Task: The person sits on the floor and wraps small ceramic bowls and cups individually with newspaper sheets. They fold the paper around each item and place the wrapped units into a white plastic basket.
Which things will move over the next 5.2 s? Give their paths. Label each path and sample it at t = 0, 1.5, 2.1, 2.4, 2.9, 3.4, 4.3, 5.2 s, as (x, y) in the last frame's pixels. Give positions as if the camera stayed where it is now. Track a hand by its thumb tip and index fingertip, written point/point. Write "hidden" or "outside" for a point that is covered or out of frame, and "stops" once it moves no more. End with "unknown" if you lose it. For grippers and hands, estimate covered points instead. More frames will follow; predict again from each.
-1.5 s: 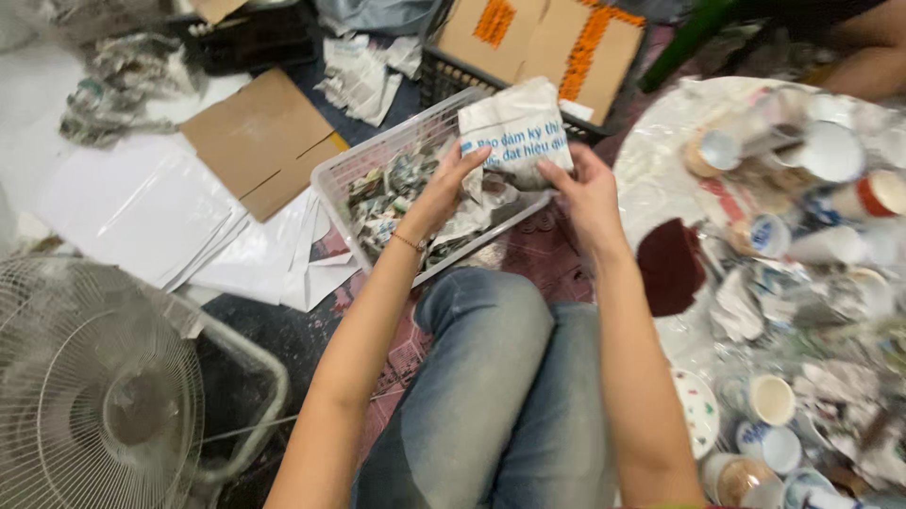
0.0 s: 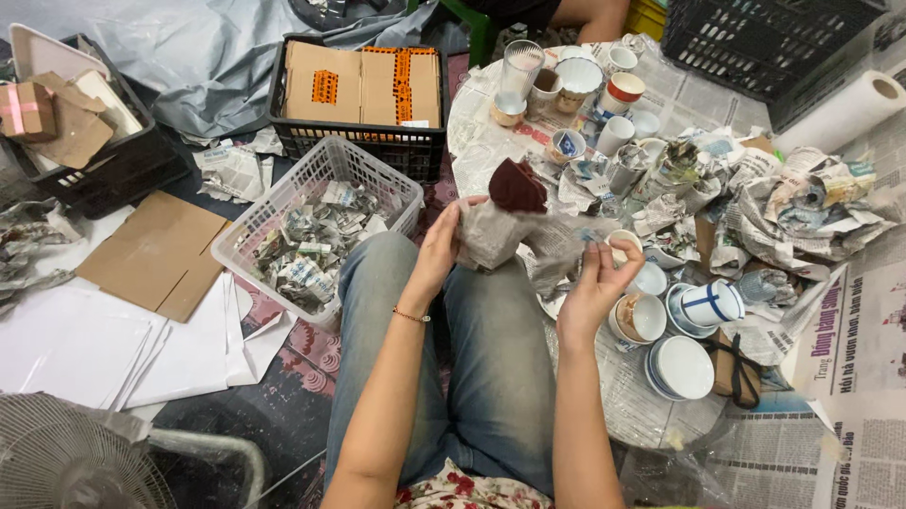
large newspaper sheet with blue headline: (527, 240) (521, 246) (504, 285) (507, 268) (489, 228) (508, 277) (501, 337) (528, 269)
white saucer with small floral pattern: (569, 299) (569, 299) (569, 299) (591, 299) (576, 276) (562, 221) (498, 283) (510, 280)
left hand: (458, 214)/(479, 205) (415, 211)/(431, 218) (459, 254)/(458, 220) (454, 249)/(475, 225) (474, 282)/(449, 199) (484, 319)/(480, 223) (460, 308)/(452, 217) (490, 304)/(521, 275)
right hand: (594, 250)/(604, 244) (570, 283)/(620, 252) (559, 298)/(584, 269) (546, 324)/(579, 285) (575, 310)/(582, 291) (553, 262)/(568, 258) (489, 332)/(488, 308) (564, 269)/(562, 262)

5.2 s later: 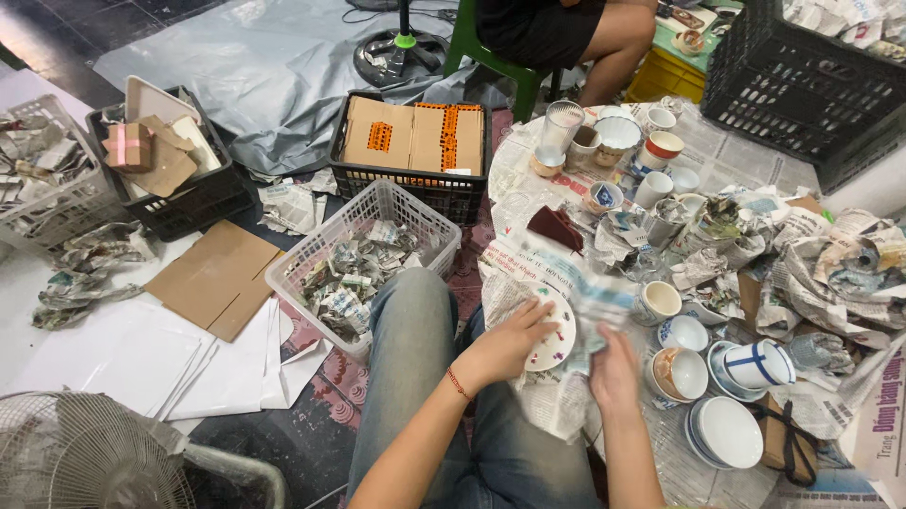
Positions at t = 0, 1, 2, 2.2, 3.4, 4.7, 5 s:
large newspaper sheet with blue headline: (563, 318) (531, 319) (529, 291) (530, 296) (542, 317) (534, 313) (532, 313)
left hand: (524, 351)/(557, 324) (528, 337)/(543, 312) (532, 345)/(536, 331) (533, 345)/(536, 333) (527, 332)/(532, 312) (549, 360)/(542, 303) (550, 366)/(542, 305)
right hand: (601, 321)/(599, 314) (587, 386)/(551, 353) (566, 316)/(560, 290) (570, 261)/(560, 258) (562, 330)/(576, 294) (581, 334)/(578, 311) (573, 323)/(570, 317)

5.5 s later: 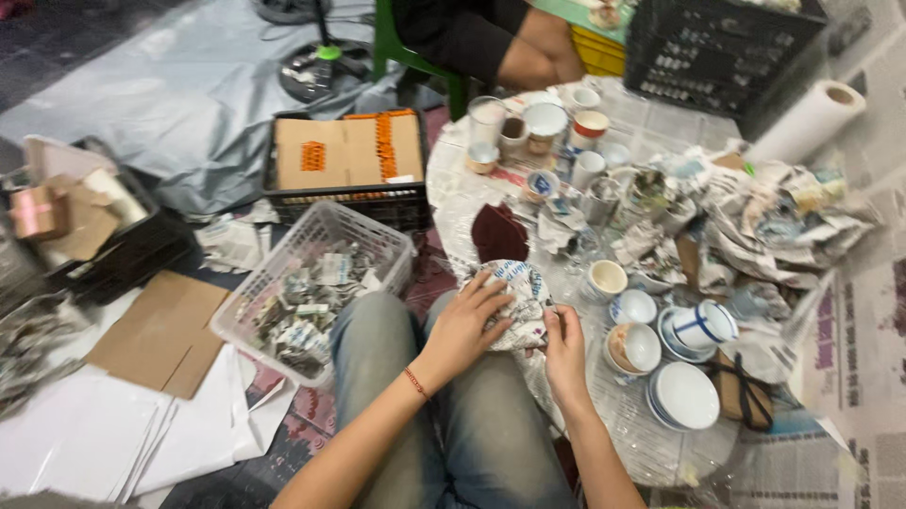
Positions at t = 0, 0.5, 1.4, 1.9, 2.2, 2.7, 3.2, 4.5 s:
large newspaper sheet with blue headline: (512, 301) (567, 292) (644, 77) (658, 120) (662, 140) (683, 164) stops
left hand: (507, 324)/(508, 295) (542, 353)/(573, 317) (598, 145)/(639, 120) (659, 159)/(673, 148) (661, 173)/(672, 168) (645, 172)/(660, 174) (569, 169)/(584, 175) (340, 298)/(320, 284)
right hand: (551, 314)/(542, 314) (597, 322)/(595, 304) (678, 155)/(658, 146) (696, 183)/(673, 181) (687, 186)/(671, 186) (682, 177)/(666, 164) (582, 162)/(579, 166) (346, 267)/(340, 270)

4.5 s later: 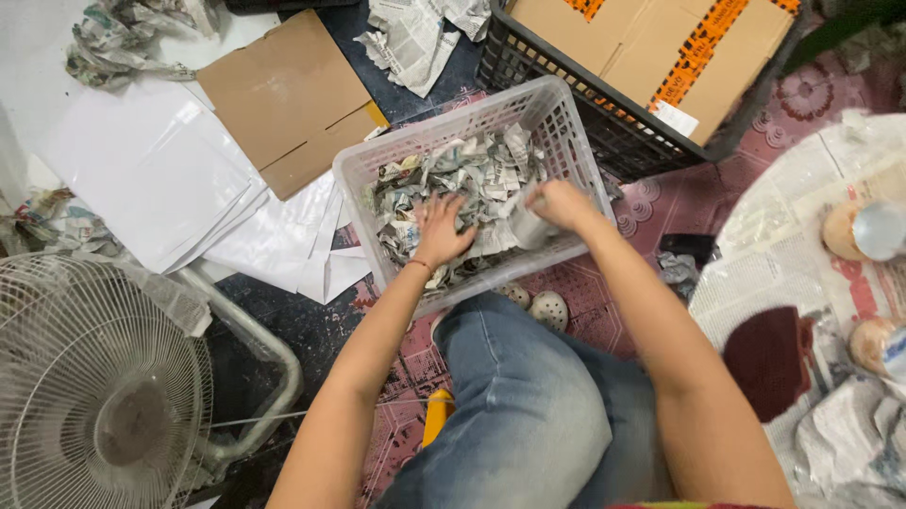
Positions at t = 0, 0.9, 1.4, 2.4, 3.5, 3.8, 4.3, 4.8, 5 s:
narrow newspaper piece with photo: (529, 219) (805, 412) (786, 385) (789, 370) outside outside (743, 474) (741, 492) (742, 494)
left hand: (487, 229)/(473, 189) (793, 499)/(858, 406) (798, 353)/(769, 298) (805, 319)/(801, 302) (712, 484)/(759, 461) outside/(776, 470) (699, 450)/(732, 417) (700, 468)/(741, 438) (708, 474)/(754, 440)
right hand: (523, 207)/(511, 199) (869, 456)/(844, 379) (771, 443)/(767, 422) outside outside outside outside/(827, 490) outside outside

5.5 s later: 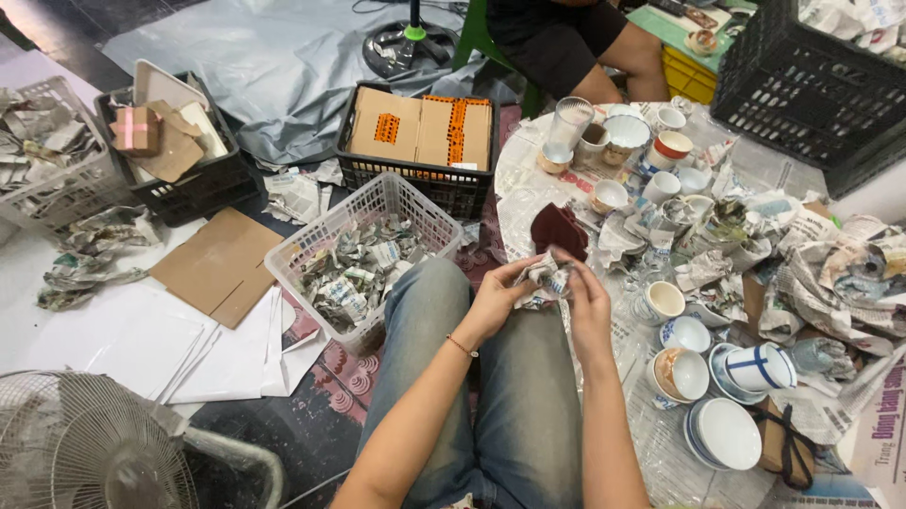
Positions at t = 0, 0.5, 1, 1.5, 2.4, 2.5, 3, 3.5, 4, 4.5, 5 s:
narrow newspaper piece with photo: (546, 280) (534, 282) (518, 270) (522, 270) (533, 269) (532, 271) (534, 281) (532, 283) (535, 290) (536, 295) (602, 272)
left hand: (538, 284)/(543, 256) (531, 285)/(540, 261) (518, 264)/(525, 247) (515, 270)/(525, 246) (524, 272)/(534, 246) (523, 274)/(536, 252) (526, 281)/(539, 264) (535, 284)/(538, 264) (533, 297)/(542, 266) (525, 291)/(536, 272) (596, 267)/(608, 256)
right hand: (569, 274)/(566, 253) (541, 285)/(544, 271) (519, 281)/(524, 259) (506, 295)/(513, 273) (538, 279)/(539, 265) (537, 279)/(551, 256) (542, 283)/(545, 259) (540, 279)/(546, 269) (547, 284)/(546, 279) (528, 303)/(538, 285) (595, 282)/(600, 279)

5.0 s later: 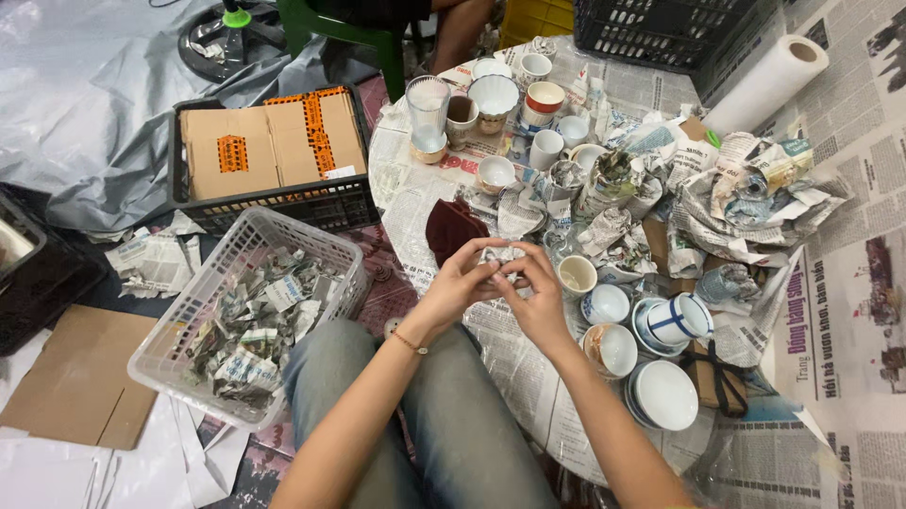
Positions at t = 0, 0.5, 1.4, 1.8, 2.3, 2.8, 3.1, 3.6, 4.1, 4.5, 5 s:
narrow newspaper piece with photo: (501, 264) (539, 237) (693, 215) (663, 195) hidden hidden hidden hidden hidden hidden hidden
small newspaper scrap: hidden hidden hidden hidden hidden hidden hidden (319, 290) (263, 274) (254, 205) (337, 172)
left hand: (493, 262)/(503, 244) (533, 239)/(539, 227) (614, 205)/(635, 190) (594, 198)/(613, 185) (501, 193)/(534, 172) (318, 263)/(325, 263) (280, 317)/(268, 299) (314, 339)/(313, 343) (263, 293)/(271, 298) (249, 202)/(259, 218) (312, 167)/(338, 170)
right hand: (497, 278)/(501, 273) (537, 244)/(542, 220) (702, 204)/(703, 193) (672, 192)/(675, 186) (589, 170)/(590, 143) (323, 263)/(316, 254) (272, 275)/(261, 267) (328, 291)/(329, 289) (259, 277)/(256, 265) (259, 191)/(271, 194) (359, 191)/(353, 180)

